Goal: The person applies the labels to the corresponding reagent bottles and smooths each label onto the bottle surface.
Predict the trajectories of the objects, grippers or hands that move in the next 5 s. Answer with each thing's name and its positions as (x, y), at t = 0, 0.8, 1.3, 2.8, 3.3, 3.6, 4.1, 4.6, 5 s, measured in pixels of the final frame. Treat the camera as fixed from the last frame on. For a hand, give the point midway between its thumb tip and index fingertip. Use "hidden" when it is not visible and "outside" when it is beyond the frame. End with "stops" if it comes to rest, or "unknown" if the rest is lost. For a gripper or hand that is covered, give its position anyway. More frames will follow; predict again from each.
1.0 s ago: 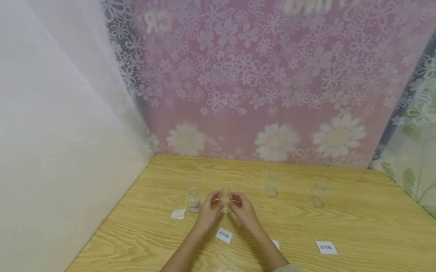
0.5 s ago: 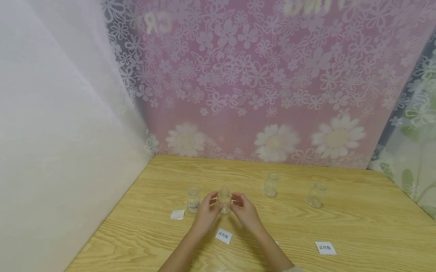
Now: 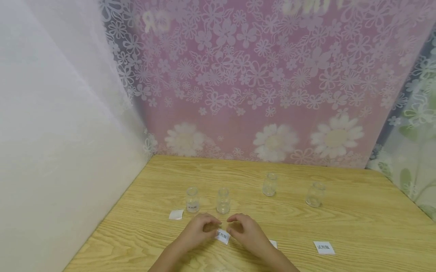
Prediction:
white printed label: (222, 236) (223, 233) (223, 226) (224, 223) (223, 222) (224, 222) (226, 218) stops
left hand: (225, 227) (225, 232) (225, 225) (226, 222) (226, 221) (226, 220) (225, 211) (225, 213) (227, 215)
right hand: (232, 224) (231, 233) (231, 226) (232, 223) (232, 220) (232, 220) (234, 213) stops

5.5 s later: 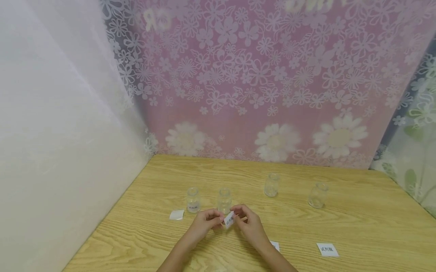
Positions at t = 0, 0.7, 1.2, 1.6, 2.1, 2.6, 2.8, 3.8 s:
white printed label: (230, 220) (224, 219) (225, 220) (226, 219) (226, 217) (226, 217) (226, 216) (230, 211)
blank label backing paper: hidden hidden hidden hidden (221, 217) (218, 215) (216, 215) (223, 226)
left hand: (228, 217) (229, 218) (229, 218) (228, 216) (223, 212) (218, 210) (217, 210) (221, 219)
right hand: (236, 212) (229, 217) (229, 218) (232, 216) (234, 215) (234, 216) (236, 215) (242, 210)

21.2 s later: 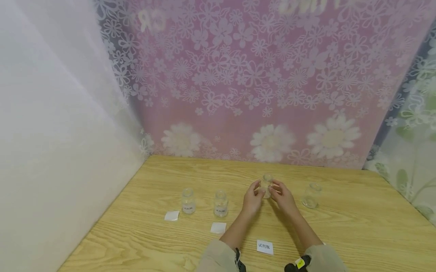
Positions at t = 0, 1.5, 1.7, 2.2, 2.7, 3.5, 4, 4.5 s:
small clear glass bottle: (266, 186) (258, 202) (257, 204) stops
white printed label: (265, 246) (265, 246) (265, 246) (265, 246) (265, 246) (259, 241) (255, 233) (255, 233)
left hand: (266, 185) (259, 199) (258, 200) (256, 203) (264, 227) (259, 237) (255, 230) (256, 231)
right hand: (275, 183) (265, 199) (265, 201) (264, 203) (269, 227) (267, 240) (263, 232) (265, 232)

